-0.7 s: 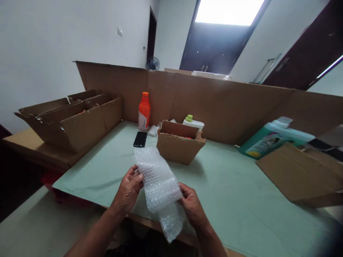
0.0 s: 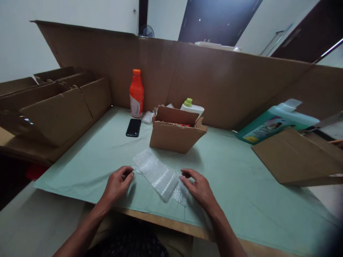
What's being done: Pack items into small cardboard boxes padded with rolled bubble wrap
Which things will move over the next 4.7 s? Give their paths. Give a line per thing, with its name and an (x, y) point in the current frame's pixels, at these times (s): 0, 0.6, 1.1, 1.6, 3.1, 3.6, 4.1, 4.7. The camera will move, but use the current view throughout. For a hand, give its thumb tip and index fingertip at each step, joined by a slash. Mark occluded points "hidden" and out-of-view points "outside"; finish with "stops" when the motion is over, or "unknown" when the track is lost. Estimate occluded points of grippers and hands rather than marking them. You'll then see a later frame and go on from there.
small cardboard box with red snack packets: (176, 133) (176, 133) (176, 133) (176, 133) (176, 133) (176, 133) (177, 126) (176, 125)
bubble wrap strip: (159, 176) (157, 182) (150, 169) (153, 172) (161, 189) (158, 185) (160, 183) (160, 187)
left hand: (135, 176)/(135, 173) (147, 183)/(154, 191) (136, 163)/(131, 171) (134, 162)/(132, 162) (161, 154)/(166, 148) (160, 150)/(160, 143) (159, 135)/(158, 123) (161, 200)/(167, 183)
right hand: (183, 176)/(181, 171) (169, 179)/(166, 173) (163, 166)/(160, 158) (163, 168)/(164, 166) (172, 183)/(170, 169) (170, 183)/(165, 170) (185, 141)/(187, 136) (159, 164)/(156, 156)

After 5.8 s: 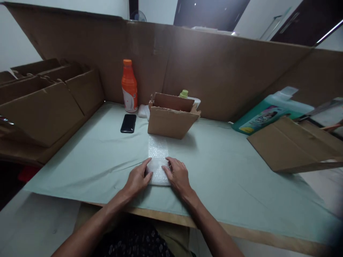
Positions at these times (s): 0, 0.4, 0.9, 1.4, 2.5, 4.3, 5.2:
small cardboard box with red snack packets: (171, 118) (171, 118) (171, 118) (171, 118) (171, 118) (169, 151) (166, 152)
bubble wrap strip: (158, 166) (158, 162) (158, 160) (159, 162) (155, 182) hidden hidden
left hand: (150, 173)/(151, 159) (153, 179)/(155, 166) (153, 172)/(155, 164) (153, 168)/(156, 162) (156, 179)/(155, 174) (142, 160)/(153, 156) (143, 158)/(151, 155)
right hand: (164, 167)/(164, 164) (167, 182)/(160, 178) (163, 180)/(159, 173) (164, 178)/(163, 168) (163, 183)/(163, 179) unknown

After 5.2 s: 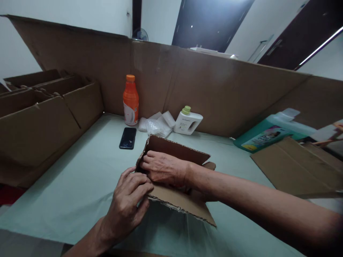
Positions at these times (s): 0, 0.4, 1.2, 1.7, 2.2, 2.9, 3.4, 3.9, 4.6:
small cardboard box with red snack packets: (171, 184) (170, 181) (165, 178) (154, 179) (175, 177) (183, 181) (167, 178) (165, 172) (160, 174)
left hand: (144, 191)/(154, 189) (139, 190)/(147, 183) (148, 189)/(138, 171) (135, 203)/(124, 181) (140, 216)/(141, 199) (152, 171)/(149, 154) (148, 181)/(142, 166) (143, 184)/(137, 164) (144, 187)/(135, 174)

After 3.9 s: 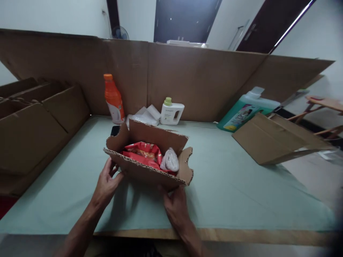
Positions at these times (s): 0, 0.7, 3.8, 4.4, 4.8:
small cardboard box with rice cracker packet: (27, 136) (27, 136) (27, 136) (36, 145) (101, 179)
left hand: (130, 170)/(124, 155) (133, 175)/(126, 166) (123, 187)/(125, 177) (0, 156)/(4, 155) (55, 206)/(26, 190)
right hand: (161, 185)/(165, 172) (169, 197)/(184, 158) (141, 182)/(137, 171) (129, 183)/(122, 175) (129, 194)/(129, 168)

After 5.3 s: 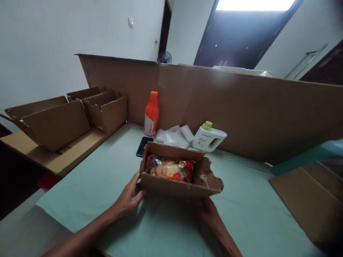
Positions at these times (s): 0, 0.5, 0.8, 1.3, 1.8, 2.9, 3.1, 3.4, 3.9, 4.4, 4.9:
small cardboard box with rice cracker packet: (176, 176) (190, 170) (191, 172) (187, 173) (188, 166) (188, 166) (188, 166) (183, 152) stops
bubble wrap strip: (173, 138) (173, 138) (173, 138) (180, 126) (146, 195) (139, 213) (142, 213) (141, 216) (142, 223) (170, 202) (177, 215)
left hand: (144, 190)/(145, 172) (152, 166)/(156, 156) (173, 129)/(175, 129) (173, 120)/(171, 122) (142, 222)/(150, 226) (127, 234)/(129, 222) (124, 228)/(127, 218) (121, 225)/(123, 206) (121, 227)/(128, 202) (136, 221)/(143, 196) (153, 224)/(160, 210)
right hand: (187, 198)/(188, 189) (200, 193)/(201, 186) (206, 196)/(202, 190) (206, 194)/(201, 191) (211, 192)/(208, 186) (157, 203)/(158, 194) (173, 194)/(172, 185) (173, 187)/(174, 177) (164, 200)/(164, 202) (201, 183)/(201, 180) (214, 174)/(215, 173)

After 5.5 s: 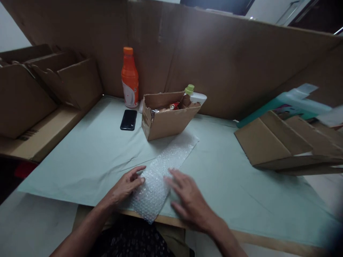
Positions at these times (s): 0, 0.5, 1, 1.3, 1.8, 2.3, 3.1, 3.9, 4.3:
small cardboard box with rice cracker packet: (168, 116) (168, 116) (168, 116) (168, 116) (168, 116) (168, 116) (181, 116) stops
bubble wrap strip: (162, 175) (168, 169) (171, 173) (171, 178) (173, 180) (173, 180) (173, 180) (163, 184) (162, 182)
left hand: (145, 178)/(146, 168) (147, 181)/(147, 175) (147, 189)/(152, 175) (148, 196)/(153, 183) (148, 190)/(153, 179) (158, 183)/(166, 171) (160, 132)/(154, 117) (146, 188)/(154, 174) (149, 188)/(152, 178)
right hand: (175, 192)/(165, 175) (176, 161)/(174, 163) (179, 165)/(177, 167) (182, 168)/(179, 170) (188, 170)/(192, 168) (190, 149)/(188, 143) (195, 135)/(197, 129) (174, 149)/(172, 142) (170, 154)/(168, 148)

